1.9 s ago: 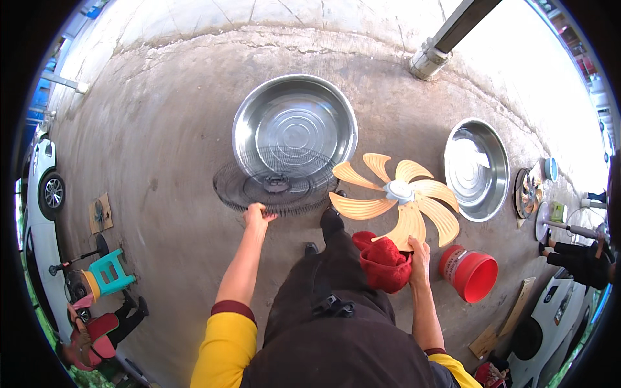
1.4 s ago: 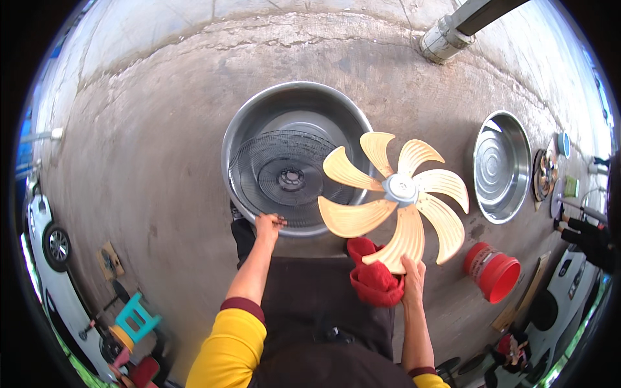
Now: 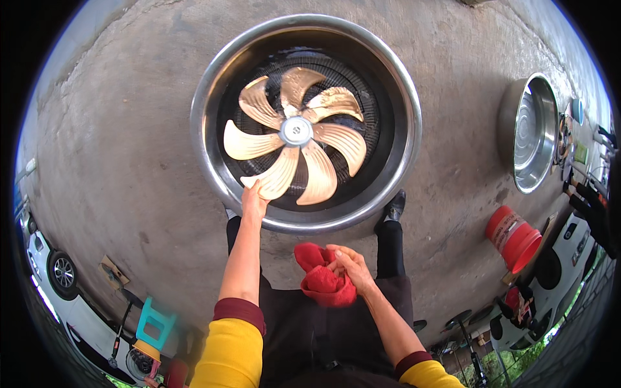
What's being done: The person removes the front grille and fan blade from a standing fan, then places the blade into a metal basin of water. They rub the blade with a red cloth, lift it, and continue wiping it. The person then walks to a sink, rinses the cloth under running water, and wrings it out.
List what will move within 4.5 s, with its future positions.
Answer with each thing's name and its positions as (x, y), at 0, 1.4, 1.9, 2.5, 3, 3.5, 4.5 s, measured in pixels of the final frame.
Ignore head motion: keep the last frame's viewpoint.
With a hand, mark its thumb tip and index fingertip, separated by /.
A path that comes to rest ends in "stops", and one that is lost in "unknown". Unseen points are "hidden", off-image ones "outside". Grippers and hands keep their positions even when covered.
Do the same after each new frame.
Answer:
orange seven-bladed fan rotor: (296, 131) (308, 151) (291, 145) (298, 158) (311, 159) (294, 133) (300, 122)
red cloth: (325, 276) (360, 262) (402, 265) (382, 230) (378, 227) (386, 222) (390, 221)
left hand: (259, 180)/(258, 174) (278, 198)/(292, 170) (268, 215)/(275, 181) (269, 227)/(280, 195) (279, 218)/(276, 173) (287, 182)/(283, 161) (296, 163)/(291, 134)
right hand: (338, 251)/(328, 247) (361, 249)/(350, 243) (437, 242)/(420, 234) (410, 226)/(393, 217) (385, 232)/(379, 209) (401, 218)/(398, 213) (411, 219)/(400, 210)

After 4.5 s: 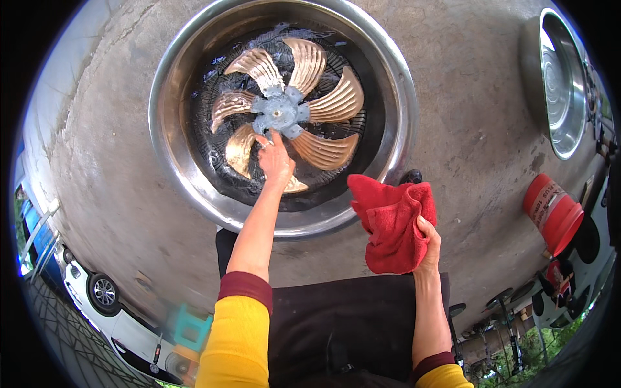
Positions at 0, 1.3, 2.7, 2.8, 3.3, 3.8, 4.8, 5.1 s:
orange seven-bladed fan rotor: (278, 113) (265, 122) (283, 132) (283, 141) (254, 160) (255, 133) (291, 203) (287, 255)
red cloth: (396, 223) (420, 225) (395, 249) (391, 265) (348, 339) (350, 337) (447, 383) outside
left hand: (285, 160)/(271, 129) (276, 160)/(270, 134) (311, 169)/(309, 168) (312, 180)/(310, 178) (267, 207)/(256, 198) (248, 189)/(247, 173) (260, 257)/(262, 244) (271, 293)/(262, 280)
right hand: (422, 219)/(408, 207) (451, 230)/(435, 212) (437, 232)/(413, 221) (429, 246)/(407, 236) (382, 315)/(352, 315) (385, 315)/(358, 315) (477, 366)/(461, 363) (457, 386)/(440, 387)

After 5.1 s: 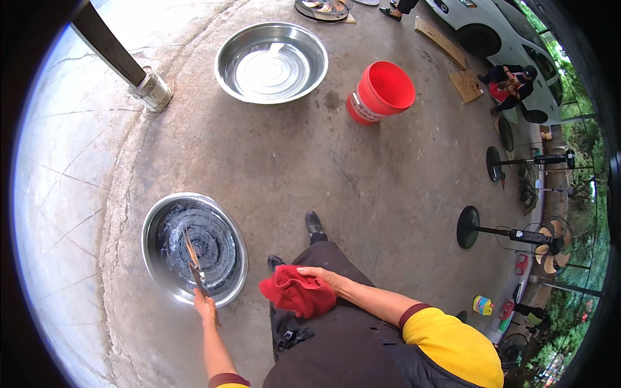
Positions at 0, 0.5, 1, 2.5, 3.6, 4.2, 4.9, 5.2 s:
orange seven-bladed fan rotor: (196, 275) (195, 272) (195, 284) (196, 252) (207, 256) (194, 267) (198, 263) (198, 259)
red cloth: (298, 292) (339, 262) (352, 255) (254, 271) (248, 272) (239, 284) (254, 266) (247, 256)
left hand: (202, 292)/(201, 292) (208, 300)/(200, 295) (210, 313)/(211, 315) (209, 269)/(199, 260) (218, 279)/(208, 268) (199, 296)/(190, 285) (211, 290)/(198, 282) (235, 247)/(232, 244)
right hand: (299, 266)/(283, 276) (338, 245)/(319, 253) (355, 237)/(338, 247) (254, 248)/(250, 256) (248, 252)/(245, 261) (236, 266)/(230, 280) (260, 254)/(252, 255) (248, 242)/(251, 249)

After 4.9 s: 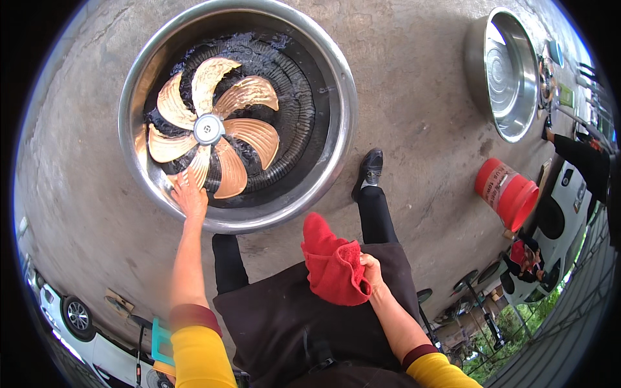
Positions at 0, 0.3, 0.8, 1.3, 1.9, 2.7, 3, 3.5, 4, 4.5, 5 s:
black wire fan grille: (243, 118) (243, 118) (243, 118) (243, 113) (251, 117) (230, 141) (240, 128) (242, 122) (240, 121) stops
orange seven-bladed fan rotor: (208, 129) (215, 126) (215, 126) (215, 126) (227, 123) (194, 119) (209, 115) (218, 120) stops
red cloth: (335, 264) (348, 253) (379, 234) (376, 235) (356, 248) (350, 253) (341, 279) (347, 262) (343, 253) (368, 233) (364, 236)
left hand: (200, 190)/(190, 166) (294, 172)/(292, 163) (306, 151)/(285, 132) (296, 157)/(292, 150) (303, 173)/(305, 167) (307, 192)/(306, 189) (297, 188)/(293, 184) (258, 187)/(245, 194) (312, 165)/(306, 162) (314, 125)/(314, 119) (310, 131)/(311, 128)
right hand: (363, 262)/(343, 245) (374, 245)/(357, 242) (413, 234)/(393, 235) (411, 234)/(389, 233) (370, 230)/(362, 245) (335, 225)/(330, 224) (337, 255)/(326, 261) (349, 238)/(335, 246) (349, 231)/(335, 238) (375, 213)/(359, 219) (368, 213)/(353, 220)

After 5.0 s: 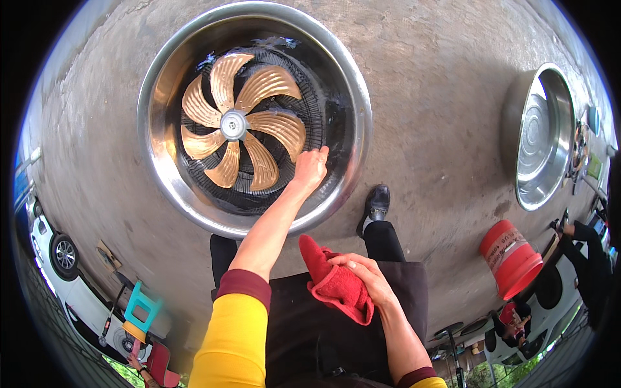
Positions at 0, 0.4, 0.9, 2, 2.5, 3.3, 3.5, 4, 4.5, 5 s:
orange seven-bladed fan rotor: (233, 124) (221, 129) (224, 134) (234, 144) (232, 135) stops
red cloth: (338, 283) (331, 283) (338, 284) (336, 280) (341, 294) (111, 315) (77, 306) (135, 367) (124, 351) (91, 314)
left hand: (322, 157)/(323, 154) (306, 162)/(296, 131) (321, 161)/(321, 147) (316, 180)/(315, 178) (313, 194)/(310, 188) (100, 274)/(105, 272) (86, 279)/(88, 274) (114, 349)/(115, 350) (108, 343)/(108, 339) (79, 302)/(79, 296)
right hand: (348, 263)/(332, 264) (341, 262)/(324, 263) (348, 265)/(332, 263) (354, 259)/(334, 259) (384, 278)/(358, 269) (119, 345)/(89, 328) (77, 337)/(55, 320) (146, 356)/(120, 322) (357, 374)/(368, 367) (229, 333)/(244, 324)

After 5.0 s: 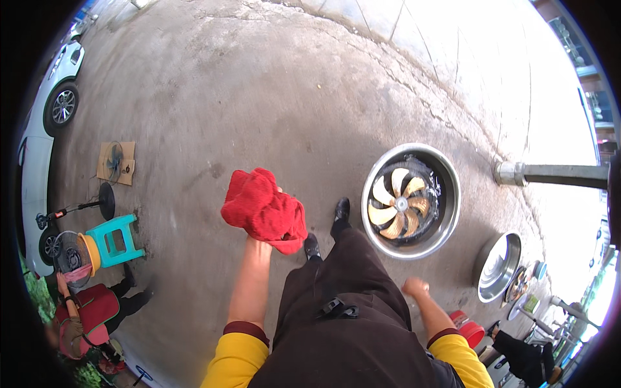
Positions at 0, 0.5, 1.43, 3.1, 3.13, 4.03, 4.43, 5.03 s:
red cloth: (264, 210) (275, 72) outside outside outside outside hidden hidden
left hand: (260, 184)/(267, 181) (235, 75)/(235, 79) outside outside outside unknown
right hand: (401, 285)/(406, 282) (306, 50)/(300, 49) outside outside outside outside unknown

